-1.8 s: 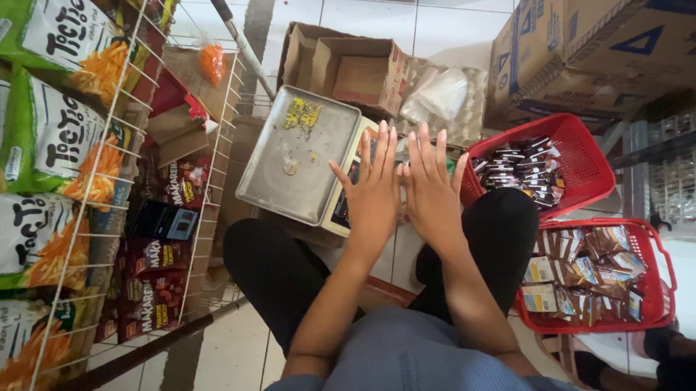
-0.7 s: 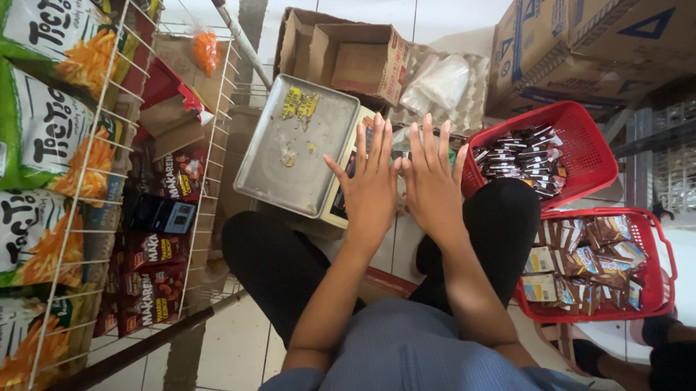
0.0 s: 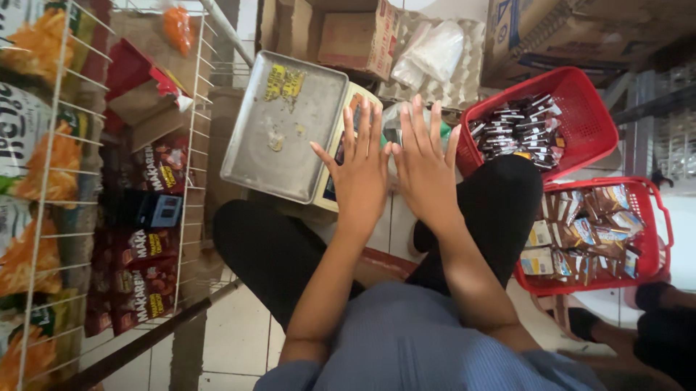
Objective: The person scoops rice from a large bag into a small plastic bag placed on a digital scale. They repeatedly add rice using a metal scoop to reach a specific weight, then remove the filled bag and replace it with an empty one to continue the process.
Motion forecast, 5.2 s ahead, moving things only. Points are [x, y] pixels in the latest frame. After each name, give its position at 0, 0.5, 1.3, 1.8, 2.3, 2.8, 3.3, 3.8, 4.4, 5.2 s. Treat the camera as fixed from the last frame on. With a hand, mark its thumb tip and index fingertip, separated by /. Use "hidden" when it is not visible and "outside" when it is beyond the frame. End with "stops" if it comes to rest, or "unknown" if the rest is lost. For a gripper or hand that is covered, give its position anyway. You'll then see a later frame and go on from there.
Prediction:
stack of clear plastic bags: [419, 56] [419, 56] [419, 56] [434, 54] [428, 70] [422, 100] [418, 125] [392, 89] [391, 81] [415, 87]
small clear plastic bag: hidden hidden hidden hidden hidden hidden hidden hidden [438, 72] [496, 66]
left hand: [388, 147]/[376, 106] [398, 185]/[390, 151] [400, 136]/[404, 102] [398, 127]/[402, 92] [424, 138]/[411, 96] [417, 126]/[413, 113] [380, 114]/[398, 102] [335, 118]/[362, 104] [384, 110]/[374, 97] [394, 93]/[388, 75]
right hand: [396, 148]/[407, 109] [401, 185]/[412, 149] [430, 126]/[425, 95] [421, 104]/[426, 92] [446, 116]/[442, 105] [427, 122]/[422, 116] [434, 131]/[434, 94] [436, 87]/[436, 84] [456, 80]/[455, 77] [534, 64]/[537, 62]

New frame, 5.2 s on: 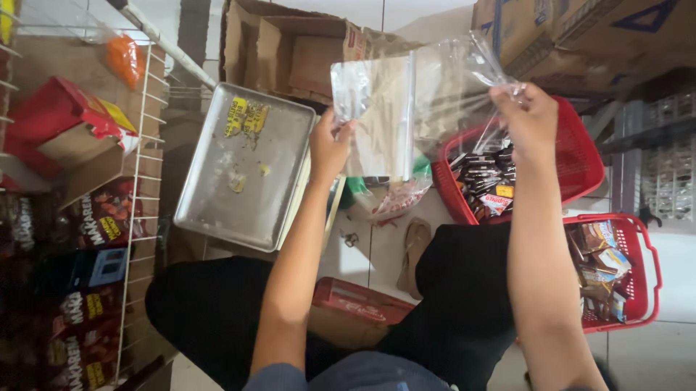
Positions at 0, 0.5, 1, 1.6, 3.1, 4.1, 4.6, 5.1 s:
stack of clear plastic bags: [373, 117] [371, 101] [385, 105] [376, 111] stops
small clear plastic bag: [457, 92] [488, 82] [476, 83] [439, 100] [402, 137] [395, 162] [380, 151] [336, 142]
left hand: [351, 123]/[344, 103] [354, 100]/[355, 88] [401, 127]/[392, 104] [388, 139]/[392, 121] [305, 174]/[298, 144] [319, 169]/[327, 154] [311, 145]/[315, 135] [266, 130]/[273, 124]
right hand: [495, 92]/[498, 89] [516, 84]/[519, 85] [505, 85]/[506, 87] [480, 97]/[478, 81] [467, 122]/[460, 114] [463, 124]/[464, 120] [449, 119]/[446, 117] [397, 105]/[392, 99]

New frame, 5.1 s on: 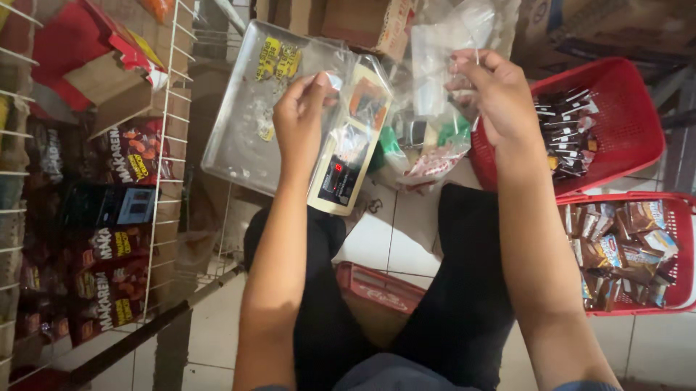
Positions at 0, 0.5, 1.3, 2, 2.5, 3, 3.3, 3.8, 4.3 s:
small clear plastic bag: [391, 100] [385, 115] [386, 74] [420, 125] [409, 112] [386, 102] [404, 121] [396, 114] [396, 150]
left hand: [322, 79]/[328, 75] [287, 106]/[297, 100] [309, 69]/[306, 42] [388, 92]/[386, 89] [371, 66]/[377, 68] [379, 63]/[381, 92] [392, 73]/[405, 73] [385, 71]/[379, 69] [388, 117]/[364, 111]
right hand: [463, 63]/[457, 58] [480, 70]/[477, 66] [458, 40]/[468, 31] [460, 74]/[456, 71] [453, 66]/[451, 71] [381, 122]/[386, 116] [415, 50]/[428, 74] [415, 119]/[408, 98] [408, 136]/[411, 122]

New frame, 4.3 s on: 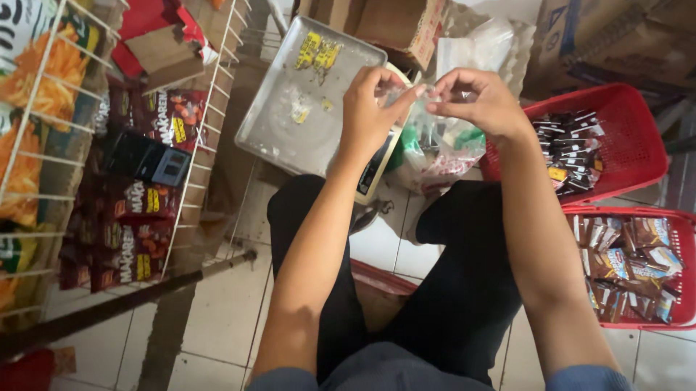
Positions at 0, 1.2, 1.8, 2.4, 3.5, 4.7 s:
small clear plastic bag: [424, 122] [413, 118] [383, 109] [371, 98] [381, 84] [381, 72]
left hand: [422, 87]/[400, 81] [426, 105]/[393, 84] [353, 97]/[347, 77] [358, 57]/[352, 49] [328, 62]/[339, 59] [373, 77]/[362, 65]
right hand: [435, 112]/[438, 98] [454, 80]/[454, 69] [428, 98]/[424, 89] [408, 78]/[420, 64] [426, 64]/[426, 42] [383, 80]/[382, 72]

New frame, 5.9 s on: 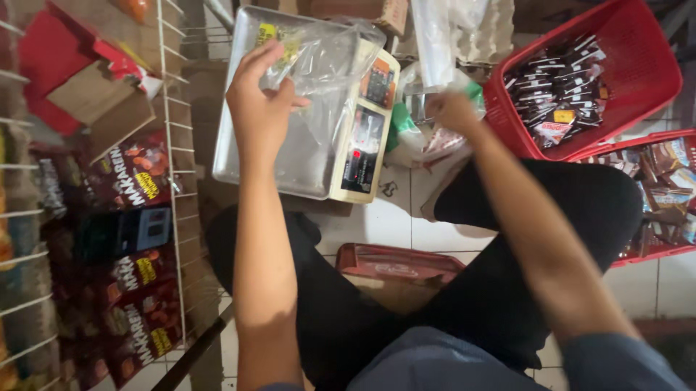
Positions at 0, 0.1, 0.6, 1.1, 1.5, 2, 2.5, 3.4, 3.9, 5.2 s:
small clear plastic bag: [321, 76] [326, 70] [340, 73] [345, 82] [341, 86] [348, 85] [349, 84] [340, 95] [344, 97] [346, 88]
white and green plastic bag of rice: [433, 122] [433, 122] [430, 123] [423, 136] stops
metal scoop: hidden [429, 111] [429, 111] [429, 111] [429, 111] [429, 111] [432, 117] [436, 109] [424, 131] [424, 129]
left hand: [285, 83]/[281, 47] [287, 80]/[283, 42] [292, 81]/[290, 46] [297, 82]/[296, 46] [298, 82]/[298, 47] [305, 81]/[306, 47] [308, 79]/[309, 45] [300, 80]/[298, 45] stops
right hand: [426, 109]/[426, 106] [406, 141]/[415, 120] [404, 160]/[403, 153] [379, 169]/[386, 165] [417, 184]/[428, 175] [408, 158]/[403, 141] [410, 154]/[414, 142] [431, 144]/[428, 137] [413, 158]/[412, 149] [419, 133]/[422, 136]

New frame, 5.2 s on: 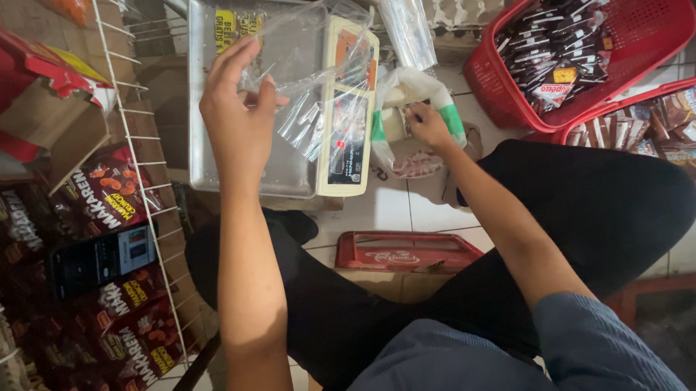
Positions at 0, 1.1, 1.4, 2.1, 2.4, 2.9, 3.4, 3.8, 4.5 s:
small clear plastic bag: [315, 80] [312, 89] [308, 91] [281, 88] [250, 85] [256, 90] [269, 91] [265, 95] [267, 106]
metal scoop: [400, 121] [406, 122] [414, 114] outside outside [298, 26] [279, 54] [270, 61] [256, 48]
left hand: [266, 79]/[257, 41] [260, 83]/[250, 45] [255, 85]/[244, 47] [260, 91]/[228, 32] [195, 96]/[148, 26] [260, 112]/[208, 46] [275, 108]/[229, 43] [266, 114]/[220, 50] [255, 126]/[214, 73]
right hand: [408, 113]/[411, 116] [424, 110]/[429, 116] [440, 99]/[441, 108] outside outside outside [282, 16]/[305, 27] [265, 21]/[290, 29] [242, 82]/[247, 75]

